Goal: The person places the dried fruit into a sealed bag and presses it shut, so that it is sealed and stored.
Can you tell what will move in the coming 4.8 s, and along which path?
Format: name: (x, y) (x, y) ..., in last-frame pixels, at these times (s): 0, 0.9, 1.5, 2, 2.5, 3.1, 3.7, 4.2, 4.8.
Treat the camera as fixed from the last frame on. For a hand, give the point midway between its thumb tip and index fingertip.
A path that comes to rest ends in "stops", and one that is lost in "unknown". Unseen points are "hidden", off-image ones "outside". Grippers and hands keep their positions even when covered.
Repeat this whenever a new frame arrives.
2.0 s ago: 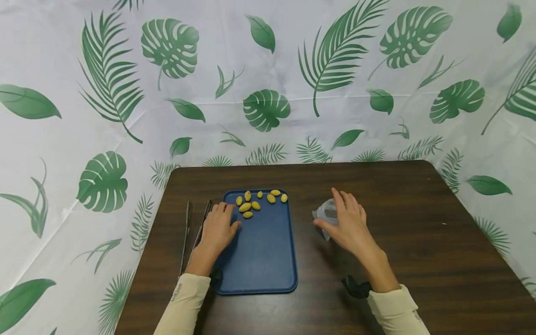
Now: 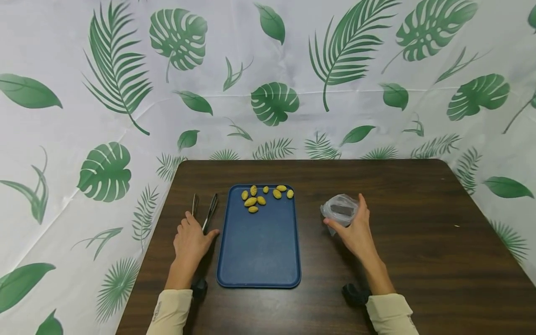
metal tongs: (198, 227) (198, 225) (208, 218) (223, 222) (222, 225) (224, 226) (226, 225) (229, 223) (240, 221)
yellow oval dried fruit: (253, 209) (253, 209) (253, 209) (253, 209) (253, 209) (253, 209) (253, 207) (258, 202) (272, 203)
left hand: (204, 221) (200, 228) (211, 221) (224, 226) (229, 227) (230, 224) (231, 225) (237, 223) (247, 222)

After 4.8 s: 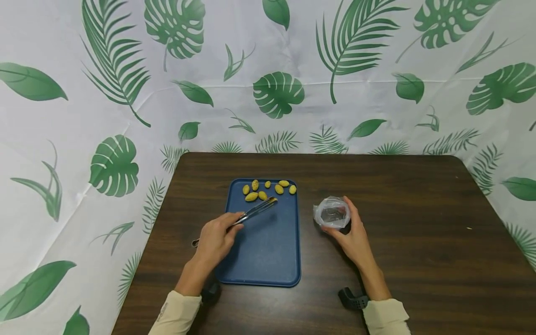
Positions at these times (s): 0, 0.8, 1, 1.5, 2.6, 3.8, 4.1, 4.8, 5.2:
metal tongs: (239, 220) (258, 216) (262, 216) (272, 219) (288, 220) (270, 218) (264, 218) (251, 218) (243, 217)
yellow oval dried fruit: (273, 200) (293, 199) (299, 201) (308, 206) (325, 211) (329, 217) stops
left hand: (246, 220) (266, 216) (270, 217) (280, 219) (297, 221) (277, 219) (272, 219) (260, 217) (252, 216)

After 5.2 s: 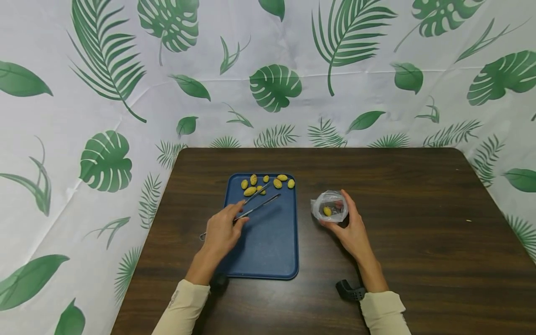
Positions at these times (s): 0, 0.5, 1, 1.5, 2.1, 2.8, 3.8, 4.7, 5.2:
metal tongs: (240, 211) (233, 211) (229, 210) (225, 212) (224, 214) (230, 212) (248, 214) (265, 216) (273, 214)
large yellow oval dried fruit: (250, 191) (250, 191) (250, 191) (250, 191) (251, 193) (262, 191) (283, 197) (303, 203) (311, 204)
left hand: (250, 210) (242, 208) (237, 206) (232, 207) (231, 209) (238, 210) (256, 213) (273, 217) (282, 215)

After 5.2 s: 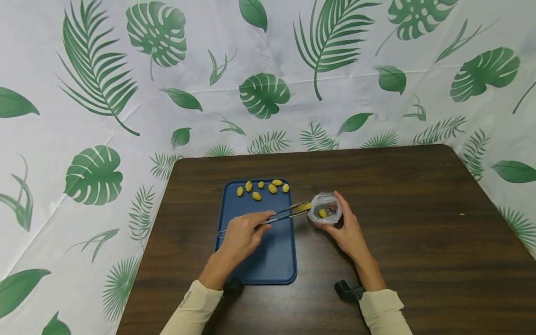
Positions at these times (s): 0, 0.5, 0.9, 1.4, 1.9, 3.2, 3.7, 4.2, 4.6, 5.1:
metal tongs: (267, 219) (273, 217) (280, 216) (281, 213) (270, 212) (247, 211) (237, 210) (234, 209) (233, 210) (231, 212)
large yellow oval dried fruit: (305, 207) (311, 206) (318, 205) (319, 207) (321, 213) stops
left hand: (276, 219) (283, 217) (289, 215) (292, 213) (281, 211) (254, 209) (246, 207) (242, 207) stops

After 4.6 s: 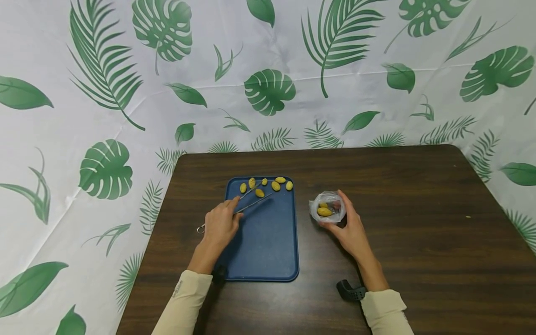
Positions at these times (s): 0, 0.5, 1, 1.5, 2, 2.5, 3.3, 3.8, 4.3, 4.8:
metal tongs: (236, 207) (234, 210) (234, 210) (240, 207) (248, 210) (258, 213) (271, 213) (283, 213) (284, 212) (270, 208)
yellow oval dried fruit: (260, 193) (260, 193) (259, 191) (267, 186) (280, 191) (290, 197) (307, 199) (318, 202) (323, 205) (323, 205)
left hand: (244, 205) (242, 205) (242, 206) (248, 205) (257, 209) (266, 213) (280, 212) (291, 213) (292, 213) (279, 209)

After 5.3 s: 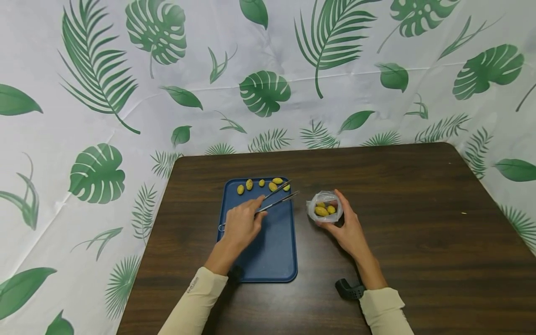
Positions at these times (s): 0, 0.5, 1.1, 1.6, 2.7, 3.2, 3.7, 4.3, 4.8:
metal tongs: (259, 205) (256, 203) (255, 200) (257, 199) (252, 199) (249, 201) (247, 203) (254, 205) (262, 207)
left hand: (269, 204) (267, 201) (264, 197) (266, 196) (261, 196) (258, 197) (256, 199) (263, 202) (272, 204)

